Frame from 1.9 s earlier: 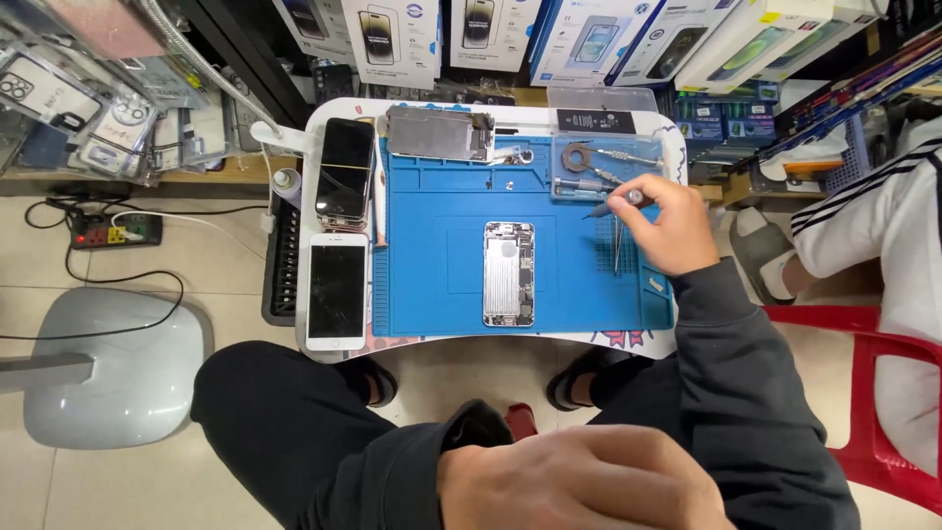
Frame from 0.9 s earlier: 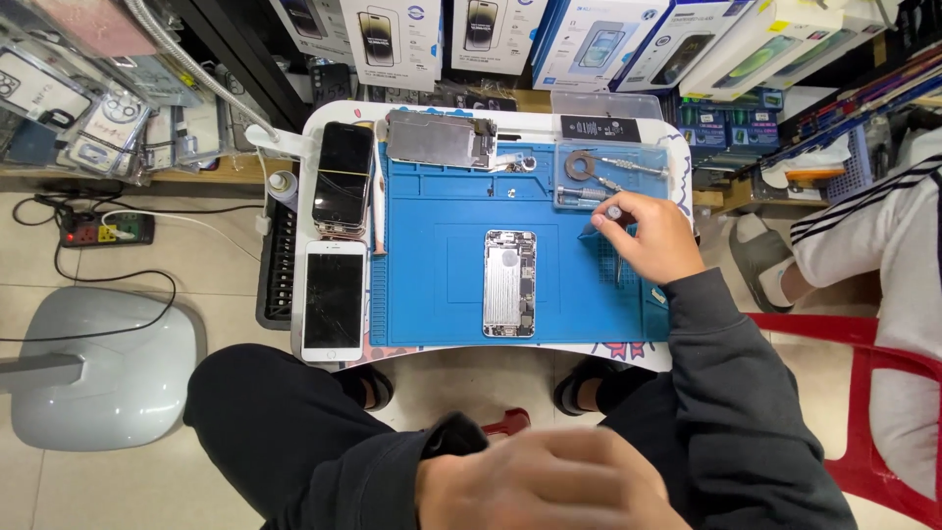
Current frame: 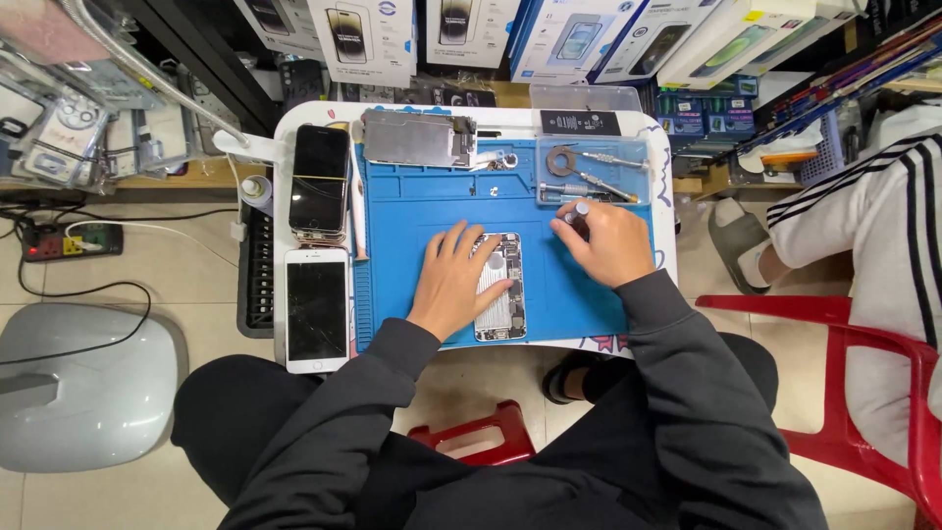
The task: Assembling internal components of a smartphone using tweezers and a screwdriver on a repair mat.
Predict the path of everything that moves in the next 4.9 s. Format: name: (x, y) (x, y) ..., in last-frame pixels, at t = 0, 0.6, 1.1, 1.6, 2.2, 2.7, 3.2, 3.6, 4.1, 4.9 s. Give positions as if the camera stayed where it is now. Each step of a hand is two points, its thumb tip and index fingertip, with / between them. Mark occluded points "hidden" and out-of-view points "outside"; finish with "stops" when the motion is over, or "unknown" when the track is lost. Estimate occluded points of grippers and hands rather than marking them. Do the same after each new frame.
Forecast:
silver precision screwdriver with dark grip: (574, 215) (552, 223) (544, 222) (539, 224) (537, 221) (541, 216) (538, 218) (525, 225) stops
right hand: (559, 219)/(563, 216) (533, 222)/(535, 224) (528, 220)/(533, 228) (525, 225)/(530, 224) (521, 223)/(531, 199) (530, 214)/(536, 214) (535, 213)/(534, 213) (527, 218)/(520, 217) (538, 214)/(536, 211) (533, 222)/(531, 215)

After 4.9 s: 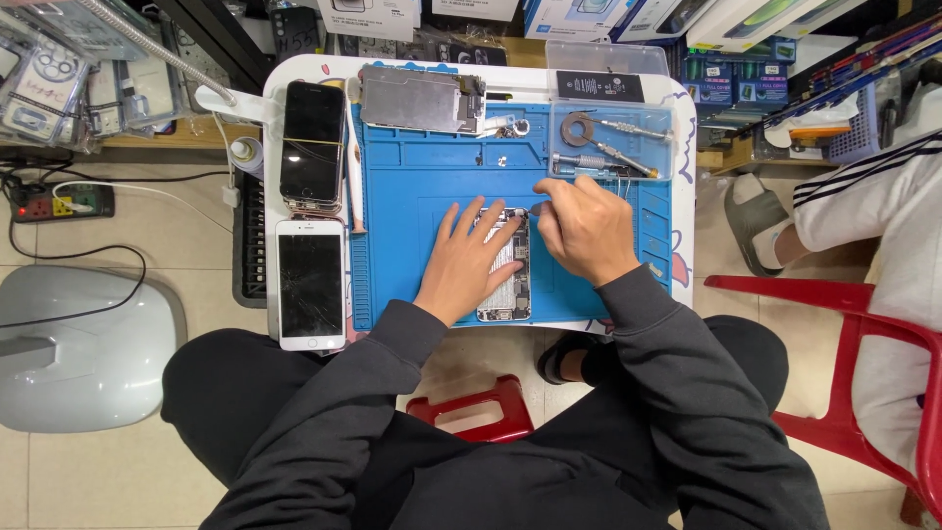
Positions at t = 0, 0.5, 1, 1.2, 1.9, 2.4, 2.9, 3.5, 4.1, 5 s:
silver precision screwdriver with dark grip: (540, 208) (541, 207) (541, 208) (543, 209) (547, 207) (560, 203) (639, 140) (622, 148) stops
curved metal tweezers: (619, 203) (619, 203) (619, 203) (619, 203) (619, 203) (619, 203) (619, 203) (619, 203) (615, 228) (603, 197)
right hand: (543, 199)/(541, 191) (553, 199)/(546, 191) (549, 200)/(546, 191) (552, 201)/(548, 191) (538, 206)/(542, 192) (551, 201)/(555, 188) (635, 152)/(643, 136) (641, 156)/(635, 150) (612, 227)/(601, 217) (578, 202)/(583, 201)

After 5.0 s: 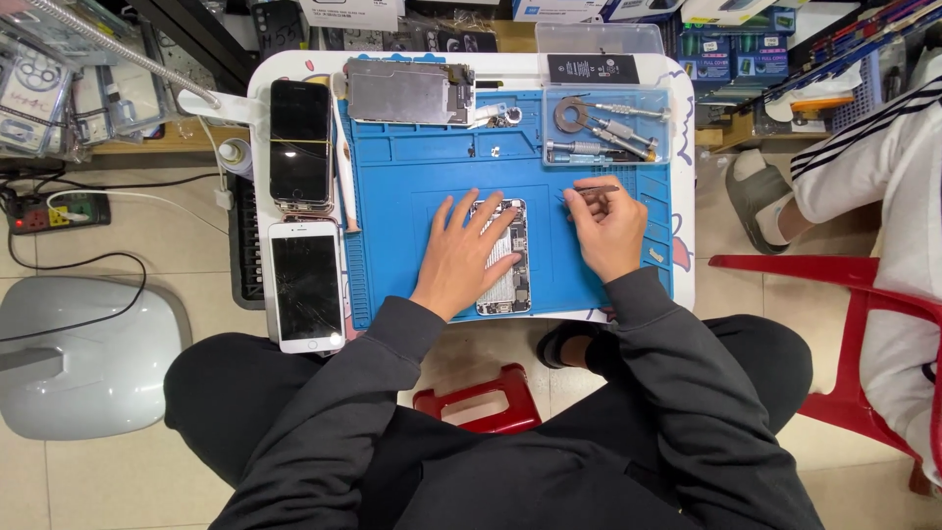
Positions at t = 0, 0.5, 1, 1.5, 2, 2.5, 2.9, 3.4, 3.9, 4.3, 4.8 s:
curved metal tweezers: (592, 191) (569, 212) (561, 218) (552, 219) stops
right hand: (573, 189)/(578, 188) (548, 201)/(546, 205) stops

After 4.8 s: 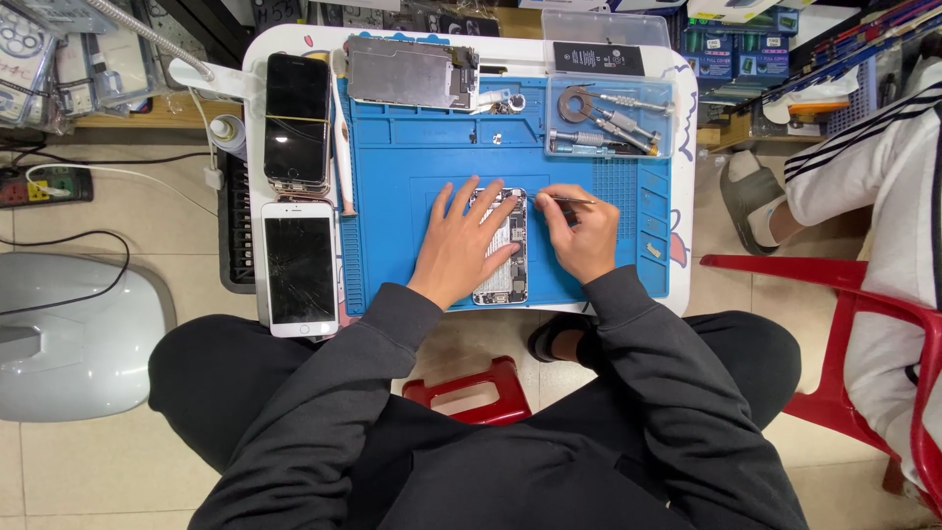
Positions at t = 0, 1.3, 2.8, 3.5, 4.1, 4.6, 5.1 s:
curved metal tweezers: (562, 202) (578, 190) (593, 214) (577, 225) (564, 234) stops
left hand: (517, 245)/(514, 202) (511, 233)/(508, 199) (495, 214)/(496, 213) (489, 213)/(489, 209) (495, 214)/(495, 212) (496, 218)/(499, 215) (500, 217)/(503, 215)
right hand: (545, 192)/(540, 197) (547, 188)/(539, 195) (557, 207)/(558, 198) (538, 219)/(541, 208) (529, 224)/(528, 224) stops

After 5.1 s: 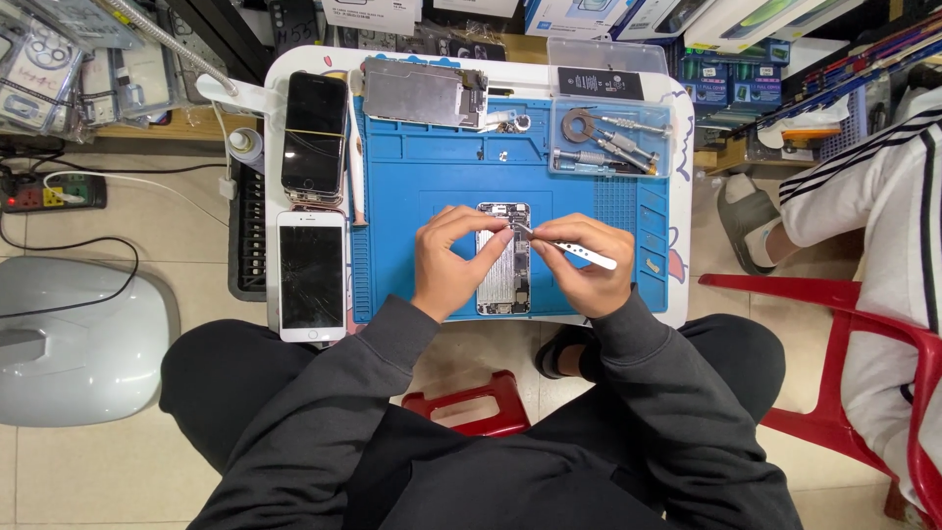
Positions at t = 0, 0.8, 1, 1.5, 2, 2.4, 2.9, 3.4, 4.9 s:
curved metal tweezers: (565, 244) (566, 246) (566, 245) (567, 246) (573, 230) (576, 188) (564, 192) (566, 193) (580, 215)
left hand: (507, 229)/(510, 226) (503, 225)/(507, 225) (503, 226)/(509, 225) (503, 226)/(505, 223) (507, 228)/(508, 217) (493, 240)/(490, 222) (496, 248)/(494, 219) (496, 248)/(493, 220) (503, 253)/(496, 219)
right hand: (533, 235)/(531, 234) (533, 236)/(532, 236) (533, 235)/(534, 236) (532, 231)/(529, 232) (539, 218)/(541, 216) (557, 176)/(557, 174) (547, 177)/(545, 173) (550, 180)/(548, 178) (566, 185)/(565, 185)

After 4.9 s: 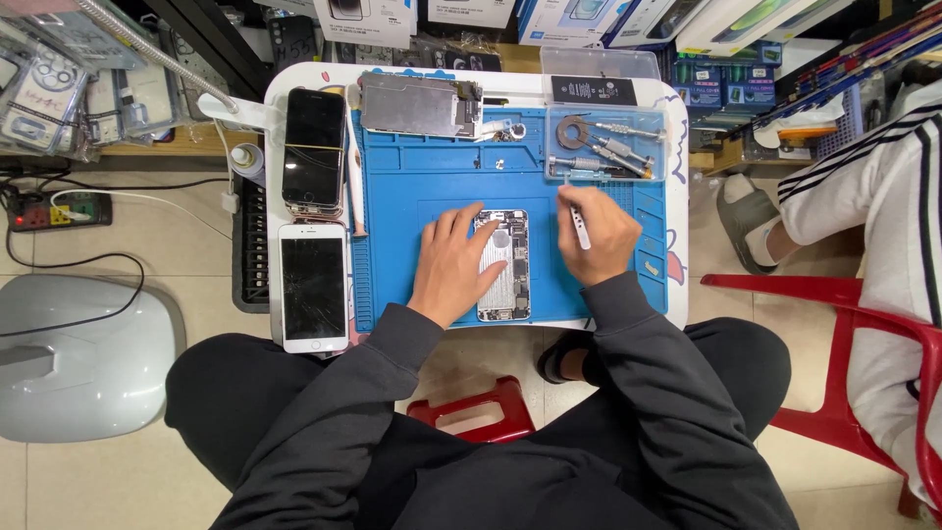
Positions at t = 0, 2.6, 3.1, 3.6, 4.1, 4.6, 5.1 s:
silver precision screwdriver with dark grip: (620, 149) (620, 149) (620, 149) (620, 149) (620, 150) (625, 142) (612, 173)
right hand: (563, 192)/(561, 192) (620, 149)/(628, 142) (620, 147)/(626, 142) (619, 147)/(627, 142) (636, 154)/(633, 145) (635, 155)/(635, 144) (602, 185)/(594, 172)

